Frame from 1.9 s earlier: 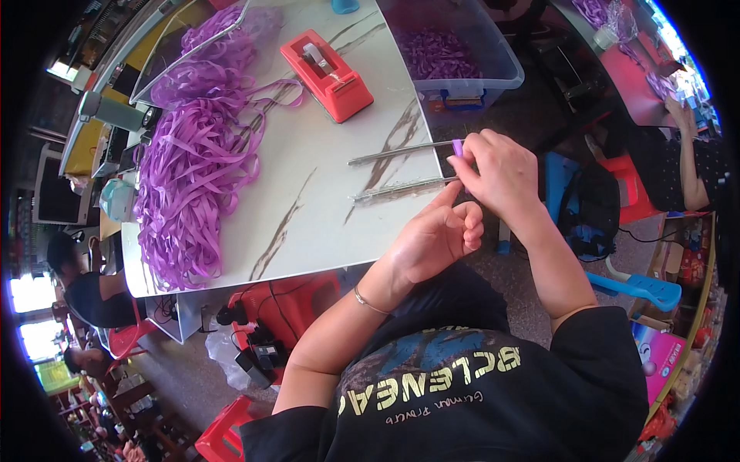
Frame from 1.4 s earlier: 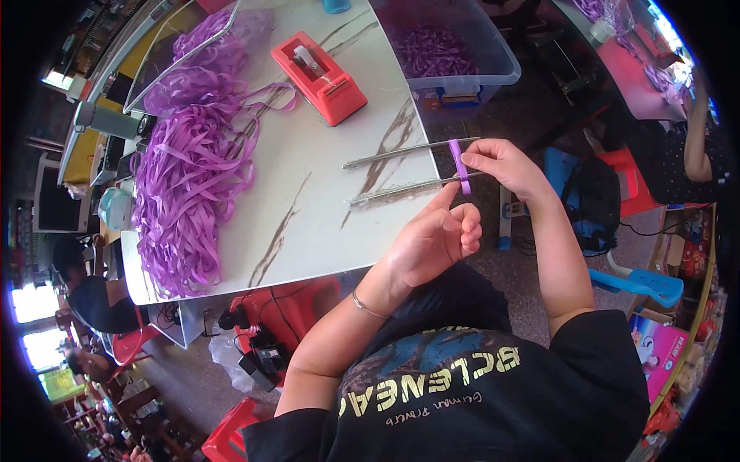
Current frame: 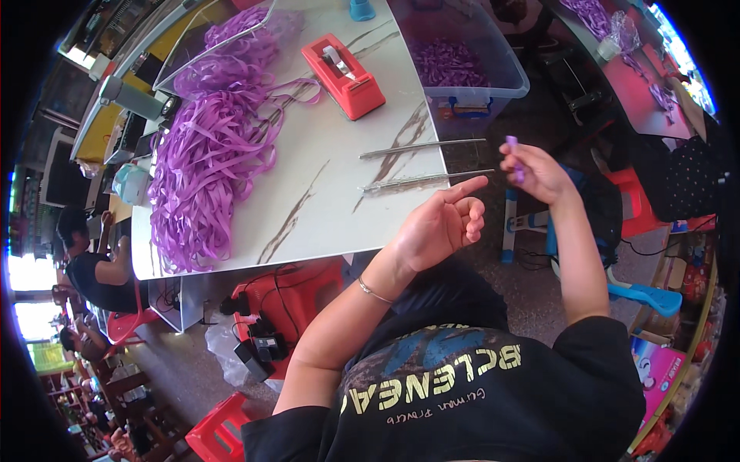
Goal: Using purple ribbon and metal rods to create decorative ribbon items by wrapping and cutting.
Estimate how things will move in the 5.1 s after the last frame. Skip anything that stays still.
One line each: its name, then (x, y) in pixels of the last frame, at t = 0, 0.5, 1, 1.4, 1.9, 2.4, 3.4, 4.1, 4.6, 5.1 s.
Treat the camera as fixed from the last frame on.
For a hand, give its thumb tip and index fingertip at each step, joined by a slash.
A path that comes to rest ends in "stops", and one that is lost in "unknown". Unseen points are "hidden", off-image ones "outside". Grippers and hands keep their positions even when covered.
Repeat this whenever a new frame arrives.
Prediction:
purple ribbon bundle: (516, 161) (506, 191) (482, 184) (504, 172) (506, 175) (490, 162) hidden hidden hidden hidden
purple ribbon: (303, 89) (303, 89) (303, 89) (303, 89) (313, 92) (361, 160) (392, 209) (536, 219) (503, 219) (502, 178)
left hand: (459, 191)/(489, 182) (502, 196)/(510, 172) (471, 189)/(474, 178) (404, 146)/(404, 139) (311, 105)/(307, 100) (343, 170)/(348, 173) (141, 265)/(196, 251) (447, 213)/(459, 173) (510, 208)/(518, 202) (509, 184)/(513, 186)
right hand: (516, 148)/(501, 152) (509, 210)/(510, 146) (491, 202)/(491, 183) (511, 178)/(508, 172) (514, 182)/(511, 177) (499, 163)/(498, 164) (522, 262)/(512, 261) (573, 183)/(552, 177) (528, 206)/(530, 191) (530, 182)/(517, 183)

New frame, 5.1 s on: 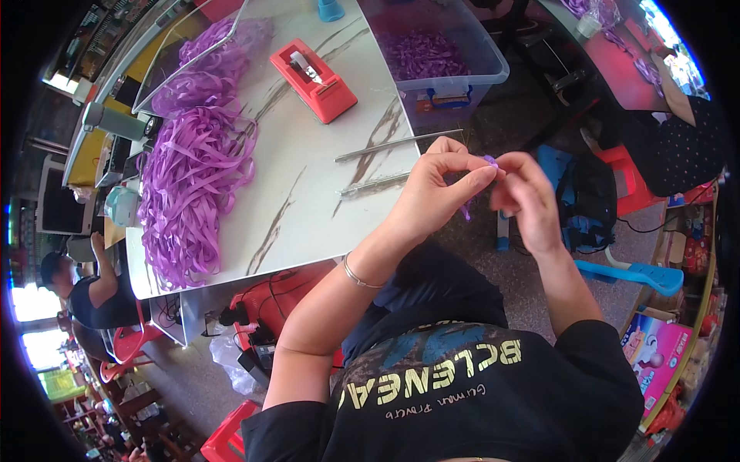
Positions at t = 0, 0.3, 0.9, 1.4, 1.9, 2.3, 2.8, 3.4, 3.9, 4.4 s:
purple ribbon: (483, 169) (475, 188) (460, 169) (436, 204) (440, 168) (468, 177) (459, 204) (455, 215) (467, 208) (462, 145)
left hand: (490, 174)/(495, 176) (473, 146)/(485, 155) (400, 131)/(414, 148) (385, 87)/(398, 93) (341, 115)/(351, 126) (375, 171)/(377, 185) (440, 186)/(446, 201) (450, 202)/(446, 217) (460, 198)/(457, 201) (425, 118)/(424, 119)
right hand: (514, 170)/(499, 172) (467, 223)/(454, 227) (496, 234)/(494, 225) (457, 294)/(462, 294) (503, 243)/(504, 231) (541, 203)/(548, 179) (472, 207)/(468, 173) (471, 200)/(465, 220) (484, 203)/(482, 210) (469, 143)/(463, 147)

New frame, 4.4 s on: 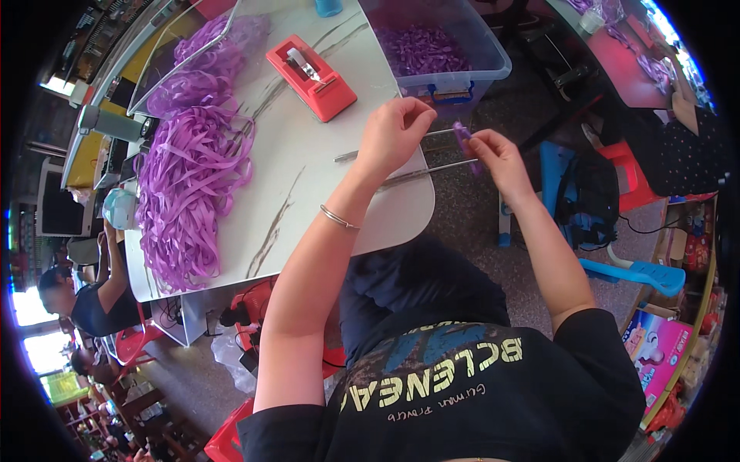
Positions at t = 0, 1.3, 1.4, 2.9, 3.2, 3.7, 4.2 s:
purple ribbon: (466, 144) (463, 233) (464, 237) (443, 78) (430, 111) (455, 186) (444, 120)
left hand: (428, 115)/(426, 116) (433, 125)/(427, 124) (433, 125)/(427, 124) (433, 131)/(428, 133) (427, 133)/(423, 134) (435, 131)/(431, 131) (435, 131)/(429, 132)
right hand: (472, 142)/(466, 145) (480, 334)/(474, 332) (481, 336)/(475, 333) outside (397, 50)/(400, 69) (475, 239)/(464, 243) (449, 74)/(434, 86)

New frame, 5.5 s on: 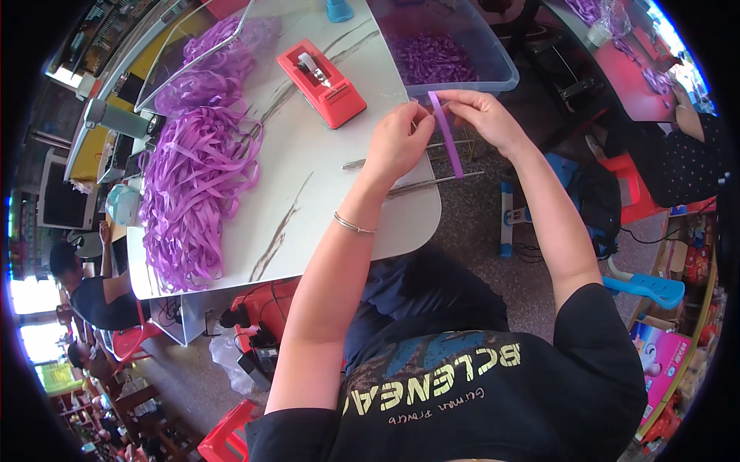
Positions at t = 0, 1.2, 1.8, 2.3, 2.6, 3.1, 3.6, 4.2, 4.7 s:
purple ribbon: (446, 135) (453, 160) (453, 161) (455, 166) (455, 166) (456, 166) (454, 167) (460, 172) (459, 165)
piece of clear tape: hidden hidden hidden hidden (325, 75) (343, 102) (350, 97) (450, 162) (453, 163)
left hand: (430, 120)/(425, 122) (445, 142)/(438, 141) (448, 190)/(464, 189) (450, 207)/(457, 189) (455, 206)/(460, 190) (455, 206)/(458, 189) (454, 203)/(461, 186) (454, 208)/(461, 180) (454, 211)/(463, 178)
right hand: (452, 106)/(432, 97) (459, 180)/(455, 179) (462, 184)/(460, 192) (420, 81)/(408, 84) (330, 74)/(335, 80) (346, 106)/(352, 110) (358, 95)/(372, 92) (454, 164)/(465, 153) (461, 144)/(479, 137)

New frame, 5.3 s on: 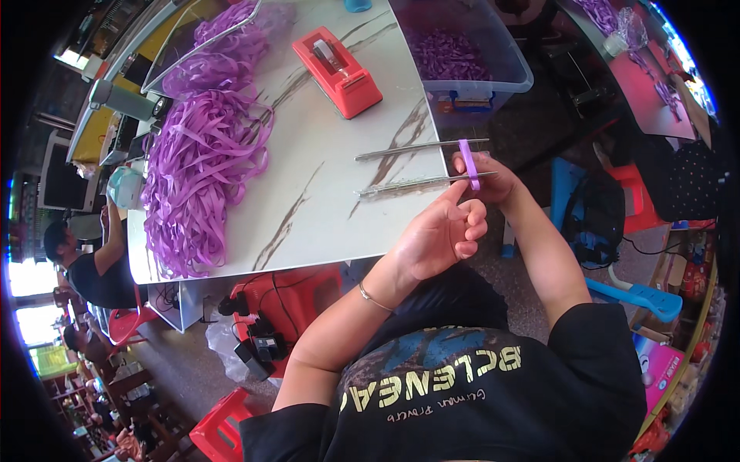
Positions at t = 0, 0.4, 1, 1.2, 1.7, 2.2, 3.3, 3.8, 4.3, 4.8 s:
purple ribbon: (469, 165) (470, 164) (469, 166) (469, 165) (468, 165) (465, 151) (474, 162) (557, 178) (523, 206) (502, 194)
left hand: (464, 209)/(478, 177) (466, 210)/(479, 174) (466, 211)/(478, 177) (465, 212)/(479, 178) (465, 207)/(477, 178) (466, 208)/(479, 177) (457, 194)/(482, 181) (491, 207)/(509, 186) (504, 205)/(511, 187) (481, 208)/(485, 180)
right hand: (471, 158)/(458, 167) (475, 152)/(467, 163) (475, 155)/(471, 166) (468, 159)/(458, 169) (470, 153)/(460, 163) (462, 161)/(479, 165) (474, 147)/(457, 155) (556, 168)/(542, 155) (532, 206)/(497, 177) (510, 200)/(509, 178)

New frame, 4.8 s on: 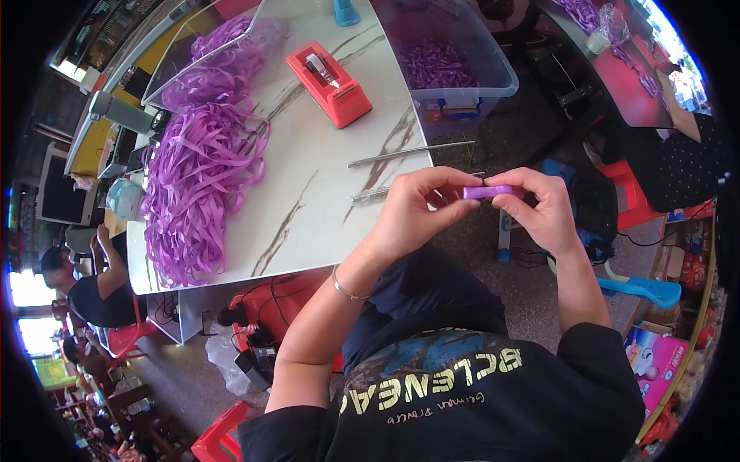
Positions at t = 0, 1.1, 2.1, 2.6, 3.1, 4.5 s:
purple ribbon: hidden hidden hidden (257, 151) (261, 144) (487, 277)
right hand: (499, 197)/(496, 176) (492, 196)/(488, 194) (460, 96)/(453, 95) (403, 246)/(402, 241) (402, 239)/(400, 238) (444, 211)/(428, 212)

